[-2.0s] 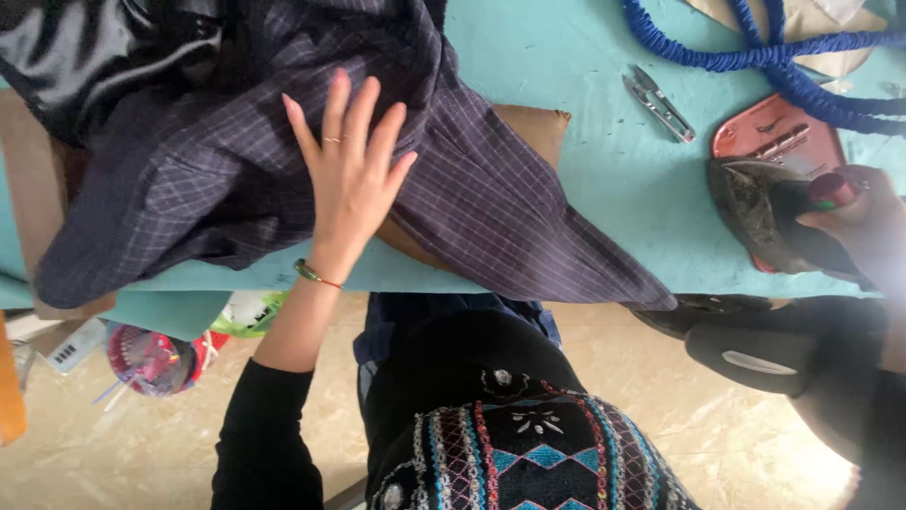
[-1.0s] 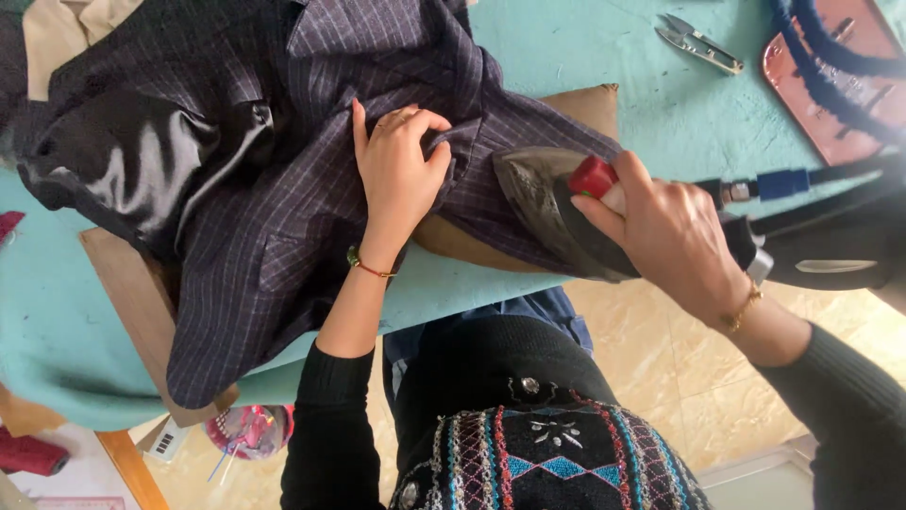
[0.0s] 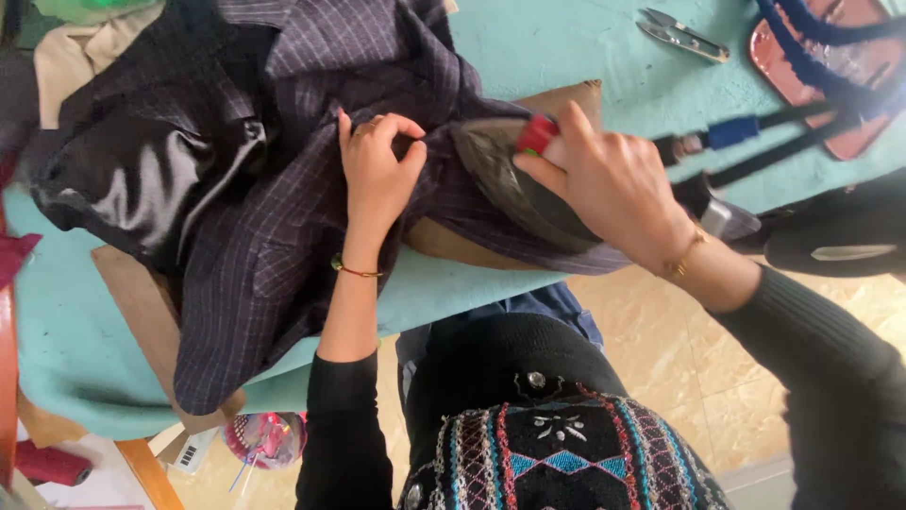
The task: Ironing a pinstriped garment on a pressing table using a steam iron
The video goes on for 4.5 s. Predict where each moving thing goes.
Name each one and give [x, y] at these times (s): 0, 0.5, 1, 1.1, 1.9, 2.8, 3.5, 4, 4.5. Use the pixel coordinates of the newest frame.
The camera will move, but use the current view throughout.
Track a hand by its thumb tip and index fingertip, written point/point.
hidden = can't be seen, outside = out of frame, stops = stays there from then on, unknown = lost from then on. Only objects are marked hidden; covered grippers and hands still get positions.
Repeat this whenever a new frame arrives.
dark pinstriped jacket: [304, 170] [316, 172] [319, 164] [320, 165] [314, 179] [308, 178] [389, 164] [370, 152] [346, 154]
steam iron with red handle and blue hose: [555, 184] [571, 181] [700, 230] [758, 226] [862, 93] stops
left hand: [417, 140]/[419, 142] [421, 143]/[423, 141] [427, 141]/[424, 140] [427, 141]/[424, 144] [429, 143]/[430, 149] [425, 138]/[429, 145] [420, 58]/outside [286, 49]/[239, 36] [251, 37]/[237, 26]
right hand: [525, 164]/[578, 139] [539, 167]/[594, 138] [714, 229]/[728, 210] [785, 204]/[782, 194] [707, 68]/[707, 74] [709, 8]/outside [781, 226]/[776, 222] [741, 226]/[761, 210] [665, 170]/[671, 141]

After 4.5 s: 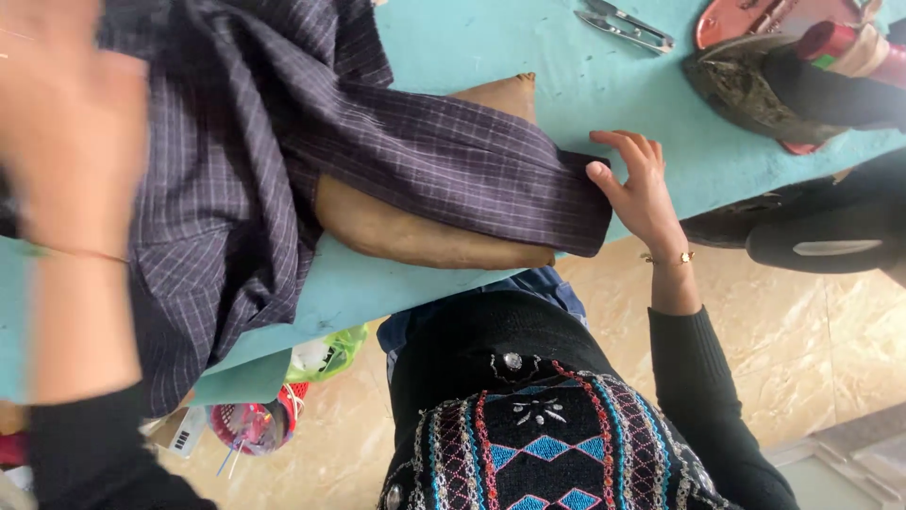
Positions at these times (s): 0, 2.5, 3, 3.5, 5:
dark pinstriped jacket: [248, 149] [230, 161] [235, 149] [215, 142] [215, 142]
steam iron with red handle and blue hose: [800, 85] [800, 85] [800, 85] [800, 85] [444, 171]
right hand: [585, 165]/[591, 135] [575, 168]/[571, 163] [527, 205]/[522, 195] [600, 179]/[609, 152] [382, 166]/[416, 122]

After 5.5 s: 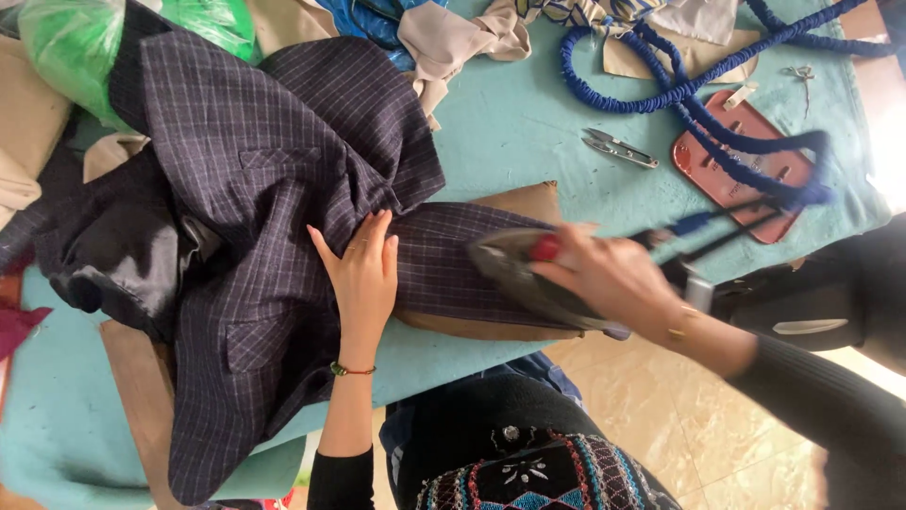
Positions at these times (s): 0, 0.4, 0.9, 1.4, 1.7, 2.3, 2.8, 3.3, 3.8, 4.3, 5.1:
dark pinstriped jacket: [283, 241] [283, 241] [283, 241] [283, 241] [283, 241] [283, 241] [283, 241] [297, 203] [271, 217] [285, 239] [312, 232]
steam iron with red handle and blue hose: [573, 280] [471, 247] [609, 285] [461, 244] [597, 280] [772, 270] [796, 197] stops
left hand: [393, 233]/[390, 214] [357, 212]/[353, 197] [265, 336]/[263, 330] [335, 271]/[320, 259] [312, 316]/[305, 308] [386, 274]/[380, 265] [387, 209]/[351, 202] [350, 184]/[336, 204] [81, 235]/[93, 242] [176, 277]/[154, 276] [489, 275]/[470, 229]
right hand: [531, 272]/[563, 236] [417, 245]/[450, 208] [581, 282]/[613, 261] [410, 239]/[444, 202] [567, 275]/[594, 242] [753, 231]/[753, 220] [793, 177]/[803, 150] [640, 287]/[635, 291] [640, 257]/[646, 267] [604, 254]/[606, 234] [630, 249]/[617, 217]

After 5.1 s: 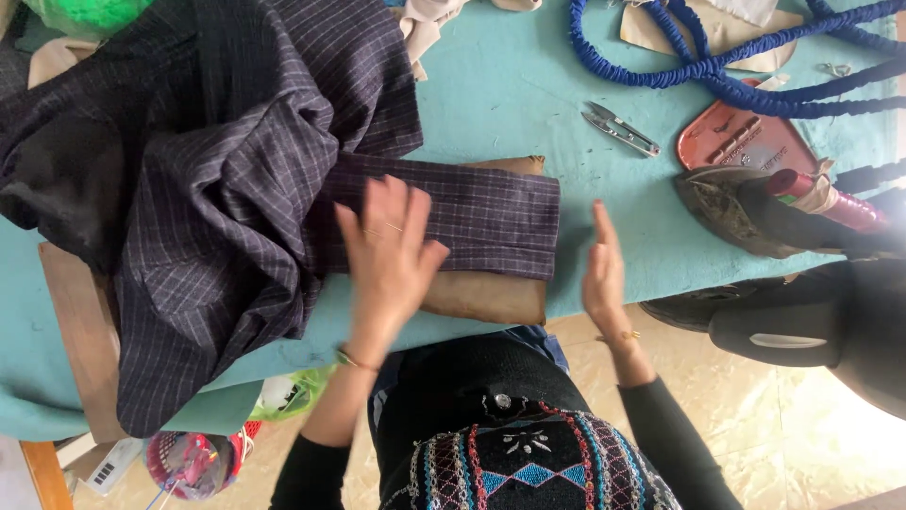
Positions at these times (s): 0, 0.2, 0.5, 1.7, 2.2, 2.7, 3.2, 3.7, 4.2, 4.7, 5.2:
steam iron with red handle and blue hose: [779, 213] [779, 213] [777, 211] [588, 251] [560, 237] [680, 273] [476, 228] [529, 240] [639, 253] [786, 216] [778, 222]
left hand: [445, 249]/[428, 197] [543, 311]/[546, 253] [526, 302]/[533, 261] [337, 220]/[317, 180] [322, 217]/[301, 182] [330, 221]/[305, 182] [318, 219]/[292, 185] [189, 259]/[254, 266] [222, 210]/[189, 188] [302, 142]/[251, 120] [66, 171]/[59, 231]
right hand: [602, 242]/[595, 205] [724, 209]/[771, 167] [763, 213]/[789, 170] [559, 247]/[591, 217] [537, 229]/[569, 200] [661, 254]/[691, 235] [415, 234]/[450, 198] [495, 245]/[532, 217] [616, 248]/[641, 221] [792, 176]/[802, 173] [554, 234]/[552, 251]

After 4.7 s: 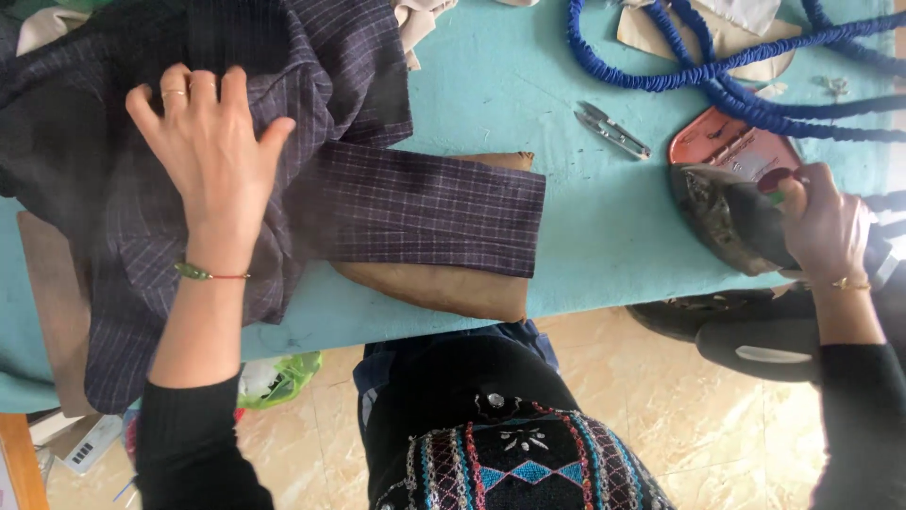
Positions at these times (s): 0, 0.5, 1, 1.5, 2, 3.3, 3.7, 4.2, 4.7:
dark pinstriped jacket: [226, 156] [228, 160] [175, 121] [223, 156] [219, 159] [214, 167] stops
steam iron with red handle and blue hose: [772, 220] [761, 224] [761, 224] [761, 224] [761, 224] [753, 225] [526, 236] [563, 237] [584, 234]
left hand: [287, 119]/[234, 91] [42, 132]/[32, 192] outside [63, 264]/[62, 257] [306, 224]/[281, 177] [283, 244]/[255, 199] [285, 234]/[262, 188] [265, 229]/[241, 184] [265, 230]/[242, 186]
right hand: [781, 181]/[792, 180] [540, 228]/[538, 245] [611, 148]/[611, 168] [555, 249]/[547, 245] [526, 254]/[532, 275] [744, 209]/[759, 193] [513, 243]/[534, 200] [535, 246]/[562, 213] [561, 238]/[592, 216]

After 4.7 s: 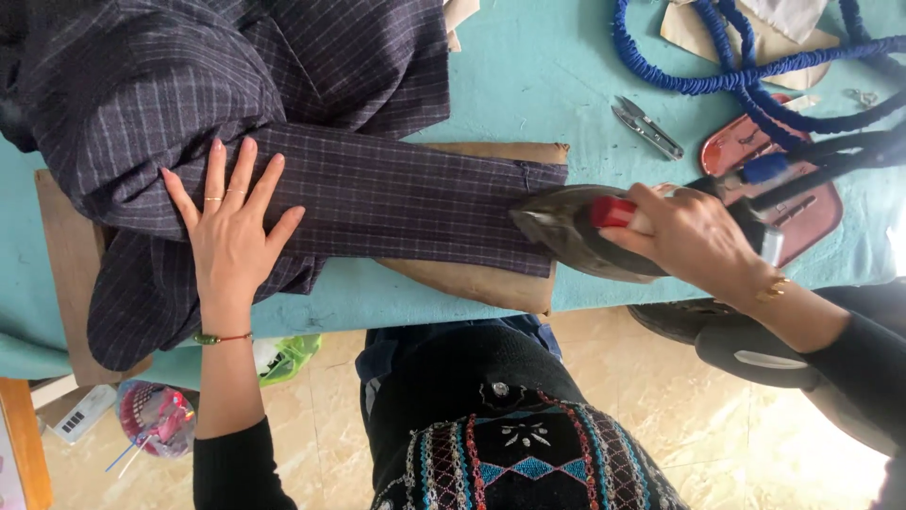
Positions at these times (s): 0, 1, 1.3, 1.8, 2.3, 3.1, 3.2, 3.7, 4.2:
dark pinstriped jacket: [241, 135] [241, 135] [241, 135] [244, 151] [232, 154] [292, 118] [290, 119] [336, 158] [350, 157]
steam iron with red handle and blue hose: [623, 231] [789, 212] [776, 210] stops
left hand: [300, 206]/[280, 158] [283, 209]/[257, 163] [195, 191]/[161, 159] [83, 182]/[40, 166] [261, 205]/[264, 205] [210, 174]/[182, 178] [242, 213]/[220, 217] [142, 62]/[125, 36] [136, 64]/[109, 52]
right hand: [602, 233]/[635, 213] [794, 186]/[823, 179] [724, 199]/[751, 186] [559, 237]/[561, 261] unknown

